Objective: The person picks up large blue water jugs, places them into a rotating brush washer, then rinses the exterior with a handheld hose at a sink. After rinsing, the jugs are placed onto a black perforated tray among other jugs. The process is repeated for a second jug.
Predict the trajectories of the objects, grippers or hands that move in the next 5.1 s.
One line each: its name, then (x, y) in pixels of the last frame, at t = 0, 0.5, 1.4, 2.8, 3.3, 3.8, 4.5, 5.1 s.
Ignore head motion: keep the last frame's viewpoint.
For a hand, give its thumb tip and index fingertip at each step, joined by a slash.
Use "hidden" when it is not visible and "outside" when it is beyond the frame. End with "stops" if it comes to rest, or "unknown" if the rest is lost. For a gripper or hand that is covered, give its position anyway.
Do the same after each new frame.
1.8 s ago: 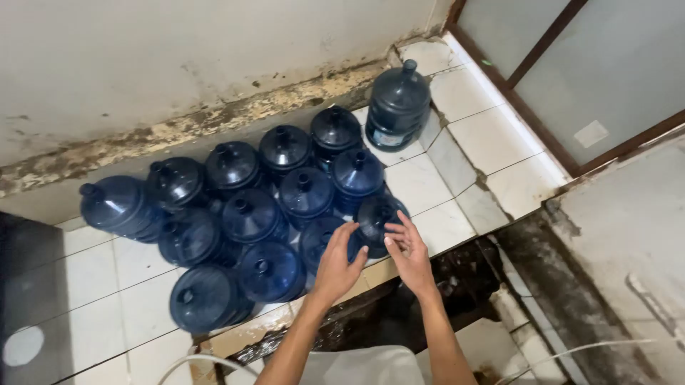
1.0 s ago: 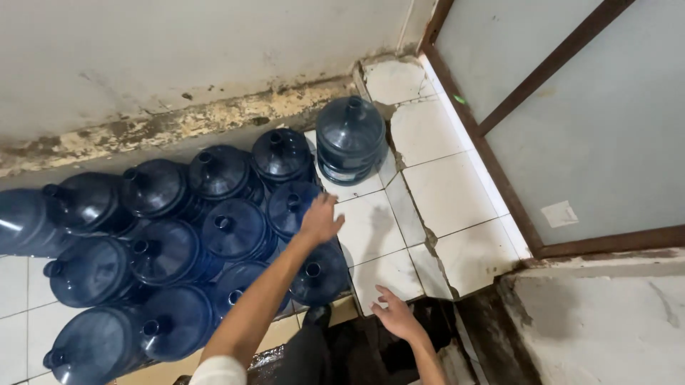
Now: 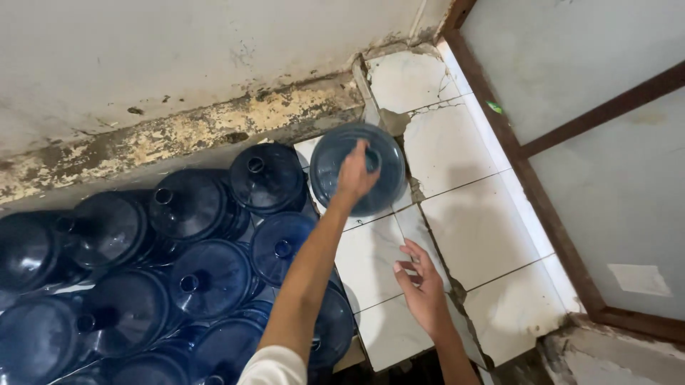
large blue water jug: (358, 169) (347, 242) outside outside outside outside outside outside
left hand: (378, 168)/(367, 145) (345, 250)/(321, 227) outside outside outside outside unknown
right hand: (397, 268)/(407, 241) (396, 288)/(404, 262) outside outside outside outside outside outside

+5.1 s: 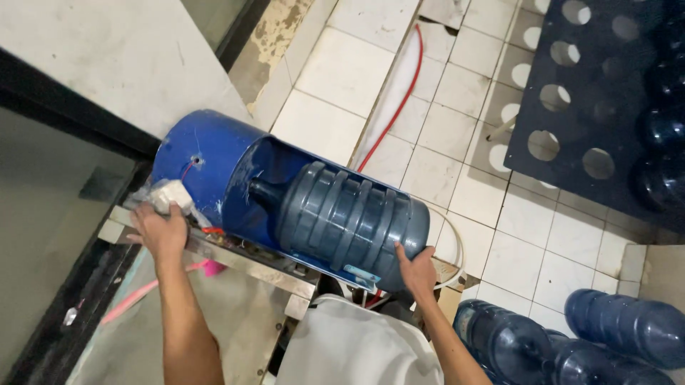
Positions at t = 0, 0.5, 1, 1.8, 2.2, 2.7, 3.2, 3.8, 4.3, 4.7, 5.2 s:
left hand: (176, 202)/(148, 199) (195, 201)/(158, 193) (192, 199)/(158, 194) (192, 200)/(158, 194) (193, 199)/(161, 193) (194, 198)/(161, 193) (286, 175)/(268, 158) (297, 197)/(271, 189) (302, 200)/(270, 187) (304, 194)/(277, 185) (292, 246)/(263, 215)
right hand: (396, 245)/(424, 253) (395, 236)/(422, 245) (398, 223)/(426, 235) (403, 212)/(430, 218) (395, 232)/(429, 230) (403, 207)/(426, 218) (401, 211)/(424, 215) (376, 264)/(415, 253) (397, 223)/(424, 225) (397, 219)/(423, 221) (377, 278)/(415, 265)

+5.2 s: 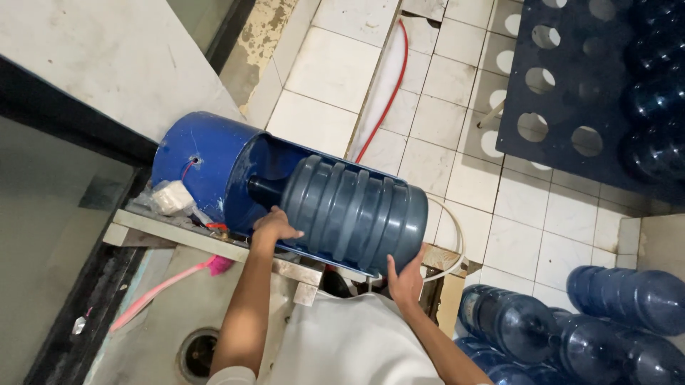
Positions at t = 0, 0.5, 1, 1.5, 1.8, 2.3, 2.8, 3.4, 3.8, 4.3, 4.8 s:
large blue water jug: (348, 214) (345, 214) (351, 222) (348, 224) (347, 225) (373, 223) (407, 236) (524, 297) (563, 356) outside outside
left hand: (303, 234)/(272, 206) (309, 188)/(283, 181) (300, 231)/(274, 208) (176, 202)/(158, 201) (186, 215)/(173, 220) (247, 223)/(238, 211) (336, 203)/(333, 219) (431, 255)/(444, 262) (434, 314)/(453, 314) (390, 381)/(405, 368) outside
right hand: (390, 258)/(426, 244) (401, 215)/(428, 212) (394, 257)/(427, 244) (392, 256)/(423, 250) (391, 253)/(422, 252) (426, 246)/(446, 251) (464, 252)/(487, 259) (594, 322)/(627, 334) outside outside outside

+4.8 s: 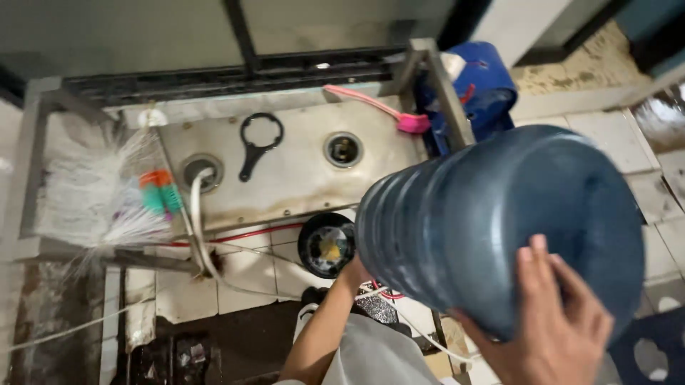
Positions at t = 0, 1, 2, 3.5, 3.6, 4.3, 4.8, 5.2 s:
large blue water jug: (498, 235) (391, 75) (355, 80) (339, 95) stops
white water hose: (201, 244) (201, 244) (169, 221) (359, 158) (374, 163) (404, 158) (422, 166) (468, 142)
left hand: (381, 233)/(399, 234) (323, 163)/(344, 153) (191, 215)/(163, 218) (288, 129)/(283, 101) (310, 112)/(301, 78) (374, 103)/(396, 78) (370, 64)/(363, 49) (318, 68)/(276, 45)
right hand: (463, 312)/(532, 250) (376, 127)/(360, 55) (377, 125)/(361, 75) (349, 169)/(342, 156) (367, 181)/(360, 168) (403, 155)/(395, 151) (428, 168)/(414, 160) (472, 144)/(456, 141)

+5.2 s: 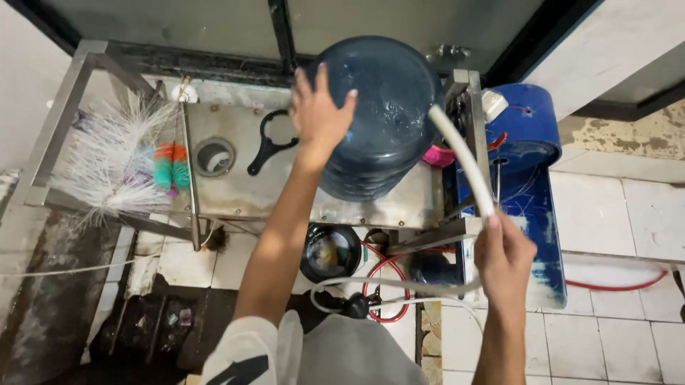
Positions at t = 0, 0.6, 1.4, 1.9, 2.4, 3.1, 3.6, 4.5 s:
large blue water jug: (372, 115) (372, 115) (367, 119) (388, 124) (391, 133) (374, 144) (368, 145) (376, 128)
white water hose: (487, 212) (489, 262) (430, 182) (437, 250) (438, 172) (456, 230) (481, 265) (336, 247)
left hand: (354, 96)/(319, 65) (429, 156)/(425, 112) (350, 87)/(323, 52) (322, 107)/(302, 83) (408, 83)/(394, 40) (424, 64)/(389, 48) (417, 72)/(411, 61) (278, 163)/(279, 147)
right hand: (489, 217)/(475, 207) (499, 273)/(485, 259) (431, 180)/(421, 167) (444, 261)/(433, 252) (446, 174)/(433, 169) (460, 237)/(453, 223) (486, 272)/(474, 259) (334, 252)/(329, 241)

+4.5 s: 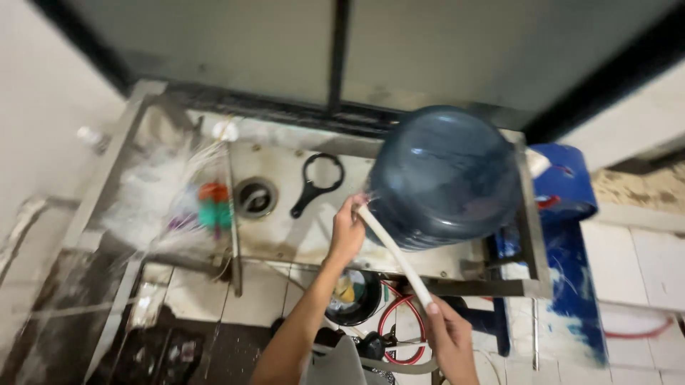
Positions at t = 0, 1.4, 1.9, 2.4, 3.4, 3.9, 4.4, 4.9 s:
large blue water jug: (441, 178) (441, 178) (441, 178) (441, 178) (441, 178) (435, 175) (417, 161) (420, 175)
white water hose: (425, 299) (265, 242) (263, 236) (248, 233) (235, 249) stops
left hand: (361, 208)/(360, 193) (254, 243)/(253, 241) (259, 250)/(256, 247) (253, 288)/(255, 291) (306, 262)/(307, 249) (426, 197)/(385, 157) (434, 180)/(394, 155) (439, 176)/(414, 142)
right hand: (431, 306)/(420, 293) (263, 189)/(271, 189) (257, 222)/(269, 193) (245, 233)/(262, 203) (337, 280)/(342, 269) (537, 263)/(556, 250) (555, 182)/(555, 181) (496, 202)/(480, 194)

